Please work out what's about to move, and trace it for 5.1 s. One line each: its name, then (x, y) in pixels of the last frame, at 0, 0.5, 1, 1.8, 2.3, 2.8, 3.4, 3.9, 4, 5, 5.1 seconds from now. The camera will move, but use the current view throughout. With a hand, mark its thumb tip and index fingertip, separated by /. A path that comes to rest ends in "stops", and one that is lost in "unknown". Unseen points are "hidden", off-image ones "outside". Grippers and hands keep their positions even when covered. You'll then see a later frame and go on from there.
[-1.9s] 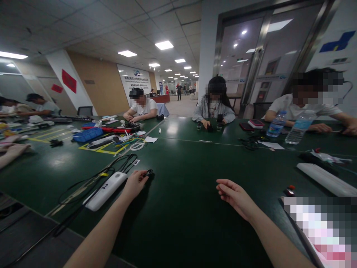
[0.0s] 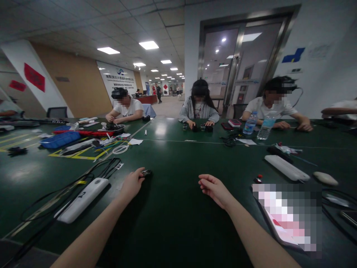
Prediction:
small black plastic device: (147, 173) (191, 182) (191, 182) (188, 182) (193, 182) (193, 182) (192, 182) (191, 181) (192, 181) (191, 177) (189, 177)
tiny silver metal piece: hidden (192, 182) (193, 182) (200, 175) (205, 170) (207, 170) (208, 169) (206, 169) (206, 169) (194, 174) (195, 174)
left hand: (143, 178)/(145, 169) (187, 186)/(190, 175) (187, 186)/(188, 174) (186, 182)/(188, 172) (186, 184)/(189, 175) (186, 182)/(189, 177) (188, 183)/(190, 179) (185, 178)/(188, 176) (185, 178)/(188, 176) (187, 179)/(189, 175) (187, 181)/(189, 174)
right hand: (203, 180)/(199, 177) (206, 179)/(204, 174) (201, 185)/(197, 177) (191, 184)/(190, 181) (208, 168)/(207, 167) (211, 168)/(210, 167) (211, 168)/(209, 167) (208, 169)/(208, 167) (208, 169)/(207, 167) (198, 176)/(196, 171) (198, 175)/(196, 171)

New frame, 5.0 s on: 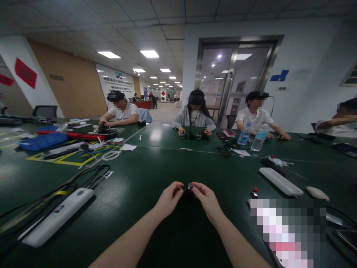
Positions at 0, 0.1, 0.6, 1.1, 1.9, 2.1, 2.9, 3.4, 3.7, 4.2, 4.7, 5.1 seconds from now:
small black plastic device: (186, 189) (185, 189) (185, 192) (183, 191) (183, 192) (181, 193) (135, 186) (130, 184) stops
tiny silver metal piece: (190, 186) (191, 186) (192, 185) (201, 180) (188, 190) (186, 192) hidden hidden hidden hidden hidden hidden
left hand: (182, 192)/(184, 187) (182, 194)/(184, 186) (182, 196)/(183, 185) (181, 196)/(184, 185) (183, 198)/(187, 186) (186, 196)/(188, 191) (132, 189)/(135, 184) (127, 187)/(128, 183) (126, 188)/(126, 184) (127, 187)/(129, 183) stops
right hand: (194, 188)/(192, 183) (194, 188)/(192, 183) (196, 187)/(194, 182) (204, 182)/(203, 178) (191, 191)/(188, 186) (188, 194)/(185, 189) (199, 186)/(196, 182) stops

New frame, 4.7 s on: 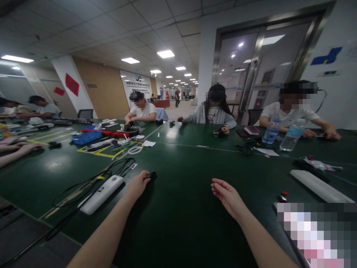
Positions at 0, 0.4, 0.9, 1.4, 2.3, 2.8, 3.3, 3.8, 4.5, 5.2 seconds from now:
small black plastic device: (152, 176) (153, 175) (153, 175) (153, 175) (172, 178) (203, 187) (202, 188) (202, 188) (203, 189) (205, 192)
tiny silver metal piece: hidden hidden hidden hidden hidden (207, 188) (209, 186) (211, 184) (228, 177) (209, 186)
left hand: (149, 178)/(150, 175) (150, 179)/(151, 175) (150, 179)/(152, 175) (149, 180)/(151, 176) (172, 184)/(171, 173) (202, 193)/(203, 183) (201, 194)/(202, 179) (201, 193)/(202, 178) (202, 194)/(203, 181) (204, 197)/(210, 193)
right hand: (217, 184)/(214, 180) (217, 183)/(213, 180) (216, 184)/(214, 179) (216, 184)/(214, 180) (217, 184)/(213, 180) (223, 183)/(221, 177) (210, 197)/(206, 188) (212, 188)/(212, 183) (230, 177)/(230, 175) (210, 190)/(209, 183)

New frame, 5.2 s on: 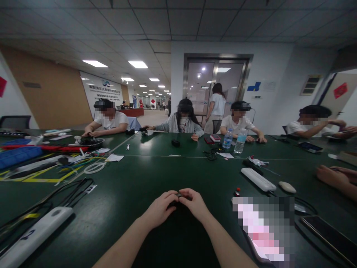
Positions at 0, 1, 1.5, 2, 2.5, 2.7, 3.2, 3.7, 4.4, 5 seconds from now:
small black plastic device: (175, 203) (108, 205) (112, 201) (115, 201) (121, 197) (125, 200) (126, 201) (127, 201) (121, 202) (118, 200)
left hand: (174, 209)/(179, 203) (106, 211)/(106, 207) (112, 205)/(108, 207) (115, 206)/(118, 200) (118, 198)/(118, 197) (121, 203)/(124, 201) (121, 207)/(127, 202) (125, 203)/(126, 201) (119, 204)/(121, 202) (115, 202)/(115, 200)

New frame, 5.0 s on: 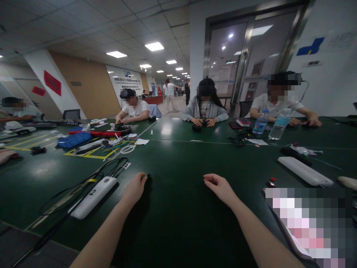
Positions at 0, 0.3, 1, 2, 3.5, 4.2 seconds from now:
left hand: (146, 178)/(146, 176) (147, 178)/(147, 177) (147, 180)/(148, 177) (143, 181)/(143, 180) (141, 179)/(141, 179) (138, 181)/(141, 176)

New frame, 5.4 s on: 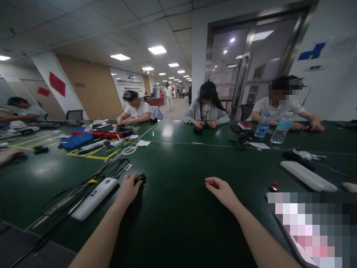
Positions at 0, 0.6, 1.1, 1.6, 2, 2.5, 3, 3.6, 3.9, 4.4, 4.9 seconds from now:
small black plastic device: (140, 179) (140, 180) (139, 180) (160, 178) (199, 189) (199, 189) (197, 189) (198, 189) (198, 189) (197, 189) (199, 185)
tiny silver metal piece: hidden hidden hidden hidden (204, 190) (204, 191) (205, 184) (217, 175) (216, 175) (206, 181) (205, 182)
left hand: (140, 180)/(138, 175) (140, 181)/(134, 175) (138, 181)/(134, 176) (158, 182)/(157, 172) (198, 193)/(199, 180) (198, 195)/(198, 180) (198, 196)/(198, 179) (198, 195)/(200, 184) (197, 194)/(199, 186) (196, 196)/(200, 184) (198, 187)/(201, 182)
right hand: (208, 186)/(205, 181) (208, 186)/(205, 181) (209, 186)/(205, 180) (209, 186)/(206, 181) (210, 188)/(205, 179) (204, 197)/(201, 189) (206, 186)/(204, 182) (221, 173)/(220, 172) (219, 174)/(217, 174) (208, 182)/(207, 177) (207, 184)/(205, 179)

